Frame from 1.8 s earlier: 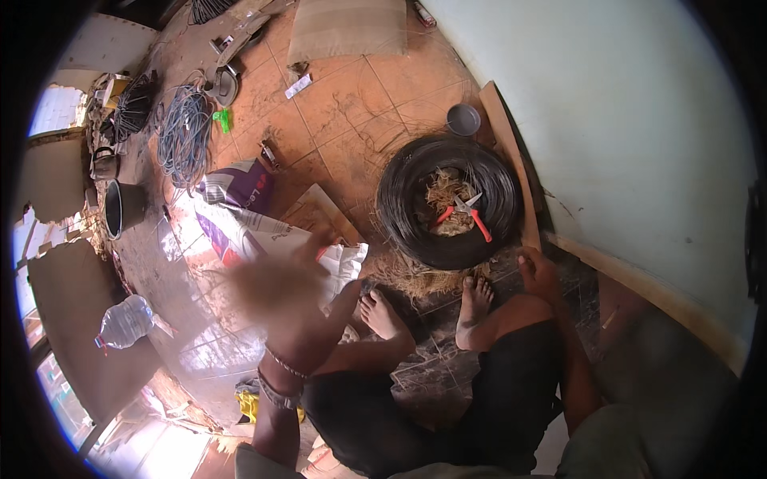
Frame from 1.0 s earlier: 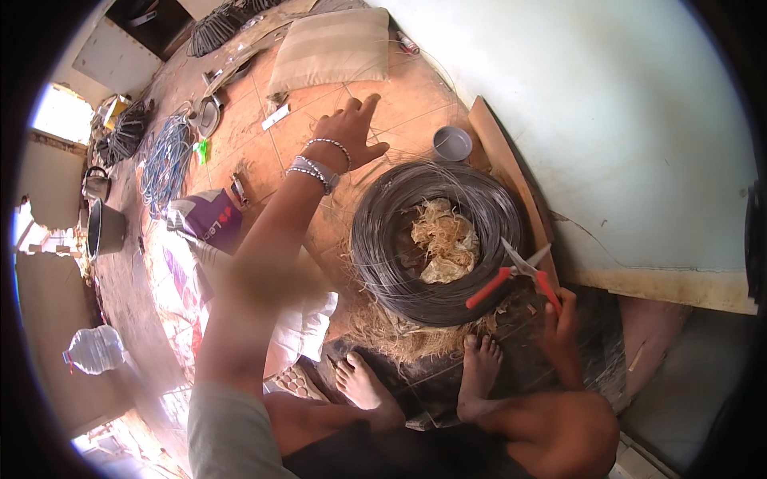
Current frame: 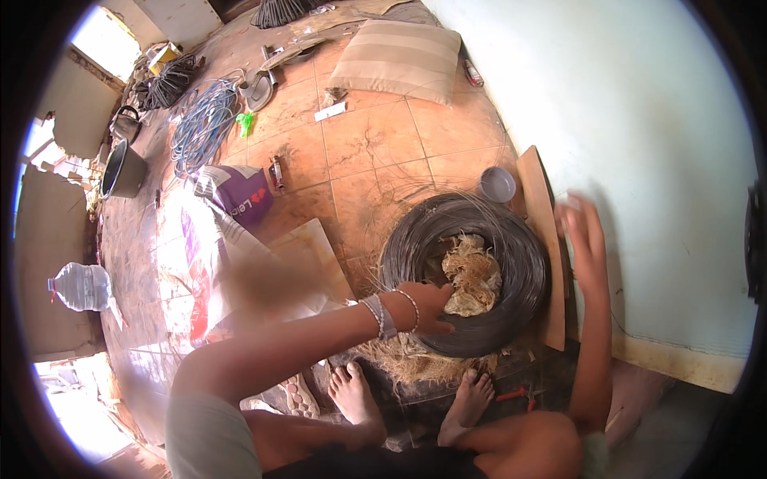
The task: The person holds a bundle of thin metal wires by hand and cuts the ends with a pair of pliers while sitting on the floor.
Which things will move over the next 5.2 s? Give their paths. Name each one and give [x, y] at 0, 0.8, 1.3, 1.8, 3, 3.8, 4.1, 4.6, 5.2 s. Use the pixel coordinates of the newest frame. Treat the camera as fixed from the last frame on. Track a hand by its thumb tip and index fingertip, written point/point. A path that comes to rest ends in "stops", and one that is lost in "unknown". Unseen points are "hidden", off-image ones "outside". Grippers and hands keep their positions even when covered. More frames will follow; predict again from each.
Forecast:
left hand: [450, 331]/[441, 298] [450, 337]/[469, 315] [443, 347]/[458, 320] [430, 364]/[454, 333] [432, 338]/[453, 332] [442, 345]/[454, 333] [449, 336]/[461, 325] [452, 330]/[459, 321] [455, 339]/[461, 327]
right hand: [572, 216]/[570, 199] [460, 271]/[438, 220] [500, 342]/[484, 308] [508, 351]/[497, 325] [506, 345]/[505, 326] [523, 343]/[513, 331] [519, 337]/[508, 326] [512, 334]/[510, 328] [522, 344]/[516, 328]

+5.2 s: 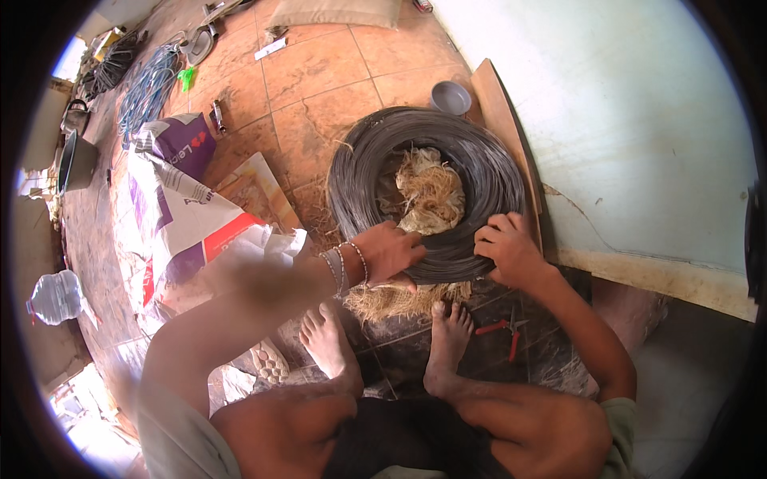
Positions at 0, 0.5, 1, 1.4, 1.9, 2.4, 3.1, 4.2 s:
small looped bundle of thin black wire: hidden [477, 131] [453, 105] [458, 93] [456, 92] [453, 91] [453, 103] [450, 99]
left hand: [410, 264]/[415, 249] [438, 131]/[425, 118] [414, 88]/[401, 83] [440, 80]/[410, 74] [447, 73]/[417, 61] [433, 72]/[413, 64] [434, 88]/[414, 74] [465, 120]/[442, 96]
right hand: [488, 263]/[477, 244] [526, 133]/[536, 127] [508, 137]/[541, 95] [491, 201]/[502, 199] [539, 47]/[559, 28] [450, 285]/[454, 256] [456, 272]/[455, 259] [499, 115]/[511, 94]

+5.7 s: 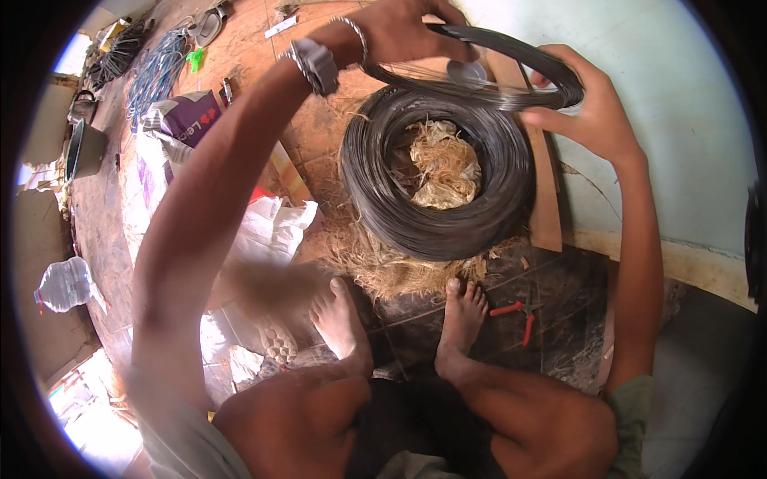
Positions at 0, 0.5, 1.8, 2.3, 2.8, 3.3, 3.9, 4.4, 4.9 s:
small looped bundle of thin black wire: [473, 68] [487, 44] [396, 16] [393, 14] [399, 22] [379, 28] [389, 26] stops
left hand: [494, 21]/[474, 9] outside outside outside outside outside outside outside outside
right hand: [539, 92]/[532, 68] [551, 16]/[564, 26] [469, 92]/[468, 90] [459, 93]/[458, 87] [466, 94]/[465, 89] [466, 85]/[463, 85] [462, 92]/[456, 80] [464, 95]/[458, 77] [467, 101]/[461, 79]

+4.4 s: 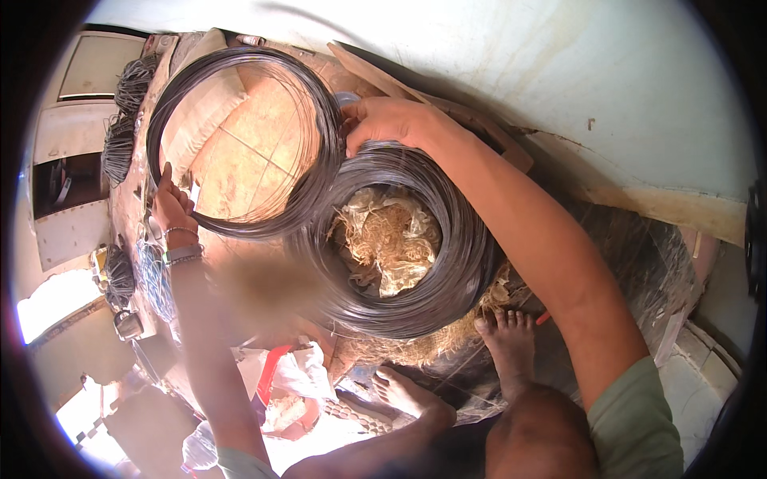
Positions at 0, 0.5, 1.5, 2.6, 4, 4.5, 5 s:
red-handled cutting pliers: [544, 317] [544, 317] [544, 317] [544, 317] [544, 317] [574, 330] [572, 345]
small looped bundle of thin black wire: [246, 143] [246, 147] [245, 158] [182, 186] [89, 336] [95, 382] [107, 441]
left hand: [169, 162]/[165, 195] [173, 166]/[171, 192] [176, 183]/[185, 203] [140, 221]/[147, 237] unknown
right hand: [348, 154]/[333, 133] [351, 163]/[334, 136] [356, 147]/[356, 121] [353, 127]/[352, 122] [561, 315]/[592, 275] [485, 311]/[518, 285] [524, 325]/[531, 300]

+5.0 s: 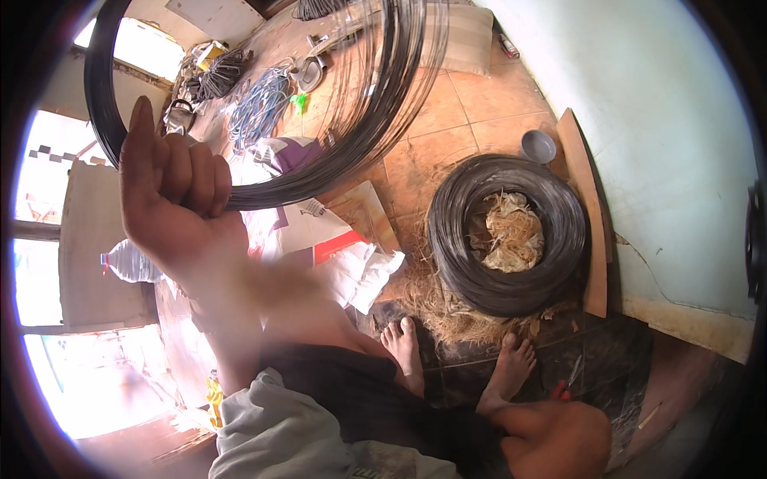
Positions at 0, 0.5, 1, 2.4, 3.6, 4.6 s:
red-handled cutting pliers: [567, 386] [501, 331] [473, 313] [479, 295] [485, 301] [493, 293]
small looped bundle of thin black wire: [258, 74] [284, 82] [276, 81] [275, 91] [298, 92] [294, 95]
left hand: [136, 124]/[164, 128] [143, 118]/[168, 93] [155, 102]/[173, 67] [161, 104]/[183, 113] [180, 97]/[203, 69] [164, 111]/[196, 65]
right hand: [527, 365]/[539, 355] [499, 351]/[495, 329] [469, 331]/[469, 302] [469, 301]/[469, 303] [476, 311]/[472, 308] [484, 303]/[482, 293]

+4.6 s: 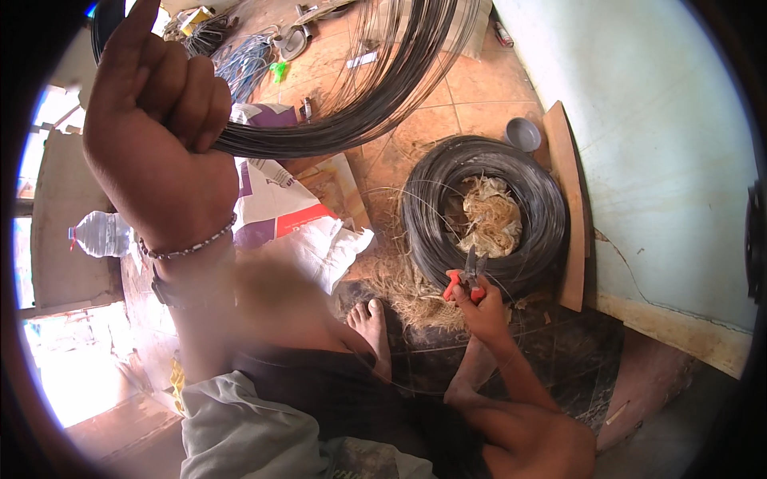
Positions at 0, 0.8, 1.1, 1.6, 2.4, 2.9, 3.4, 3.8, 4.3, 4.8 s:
red-handled cutting pliers: [467, 279] [450, 277] [442, 313] [408, 369] [402, 333] [450, 312] [458, 309] [456, 306] [473, 308] [542, 372]
small looped bundle of thin black wire: [278, 38] [292, 45] [290, 33] [268, 39] [289, 20] [277, 30] [291, 28] [286, 31] [274, 35] [271, 8]
left hand: [133, 47]/outside [151, 44]/[185, 31] [140, 46]/[183, 5] [114, 61]/[154, 12] [128, 37]/[149, 49] [124, 52]/[166, 8] [151, 52]/outside [141, 45]/outside [146, 40]/[180, 12] [168, 15]/outside
right hand: [457, 288]/[456, 278] [448, 300]/[444, 293] [451, 323]/[439, 307] [423, 389]/[398, 375] [409, 354]/[382, 341] [444, 325]/[429, 312] [450, 325]/[438, 304] [447, 320]/[434, 303] [470, 321]/[465, 308] [532, 377]/[534, 370]

